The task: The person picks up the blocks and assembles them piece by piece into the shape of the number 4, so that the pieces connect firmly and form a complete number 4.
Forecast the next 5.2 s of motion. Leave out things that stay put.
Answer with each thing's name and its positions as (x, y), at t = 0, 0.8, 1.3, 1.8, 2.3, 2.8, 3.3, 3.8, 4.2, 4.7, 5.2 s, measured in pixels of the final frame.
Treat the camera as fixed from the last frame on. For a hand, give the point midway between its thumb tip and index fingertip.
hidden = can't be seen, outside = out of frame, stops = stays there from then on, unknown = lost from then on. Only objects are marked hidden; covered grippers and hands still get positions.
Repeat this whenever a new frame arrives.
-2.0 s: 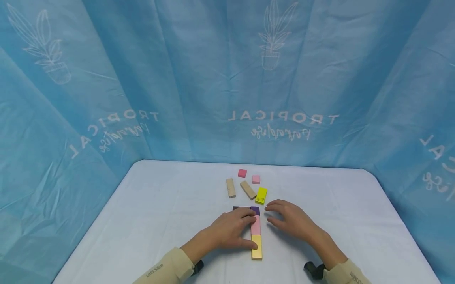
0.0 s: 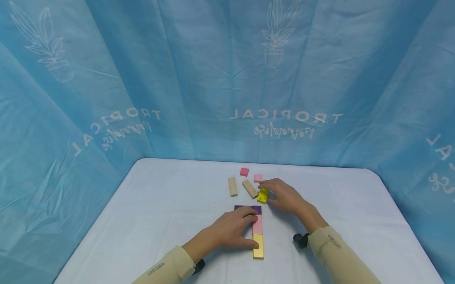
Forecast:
bright yellow rectangular block: (263, 195) (263, 197) (268, 199) (270, 203) (272, 206) (272, 210) stops
right hand: (257, 194) (258, 198) (261, 200) (263, 204) (265, 208) (264, 212) (264, 212) (264, 213) (262, 209) (258, 194) (249, 187)

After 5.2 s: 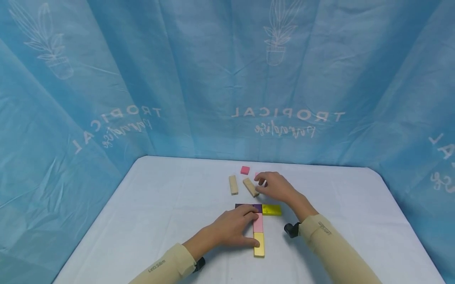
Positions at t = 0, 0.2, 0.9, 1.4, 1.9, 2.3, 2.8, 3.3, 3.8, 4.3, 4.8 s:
right hand: (250, 185) (247, 183) (244, 183) (244, 185) (245, 187) (247, 188) (249, 191) (251, 189) (250, 189) (250, 181) (250, 197)

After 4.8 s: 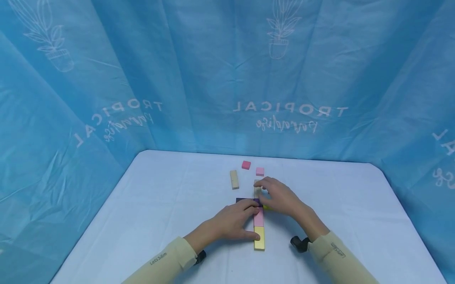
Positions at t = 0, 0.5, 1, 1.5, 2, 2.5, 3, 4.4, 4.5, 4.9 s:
right hand: (251, 192) (251, 202) (249, 212) (248, 214) stops

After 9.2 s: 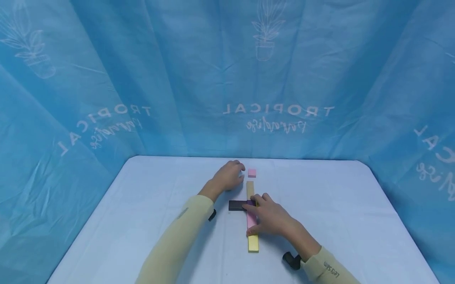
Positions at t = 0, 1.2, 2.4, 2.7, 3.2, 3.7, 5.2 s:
small light pink square block: (252, 173) (253, 173) (248, 171) (247, 171) (243, 176) (238, 185) (223, 204)
left hand: (240, 173) (247, 172) (243, 172) (243, 173) (239, 177) (233, 186) (220, 203)

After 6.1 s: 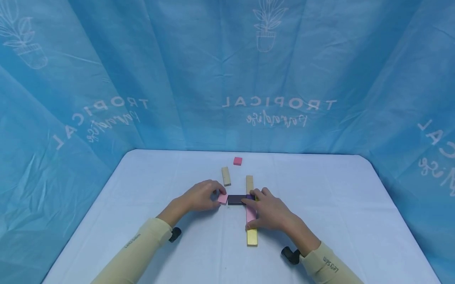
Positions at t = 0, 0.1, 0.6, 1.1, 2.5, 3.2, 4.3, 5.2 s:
left hand: (219, 198) (220, 194) (220, 177) (223, 174) (221, 179) (223, 178) (225, 182) (225, 181)

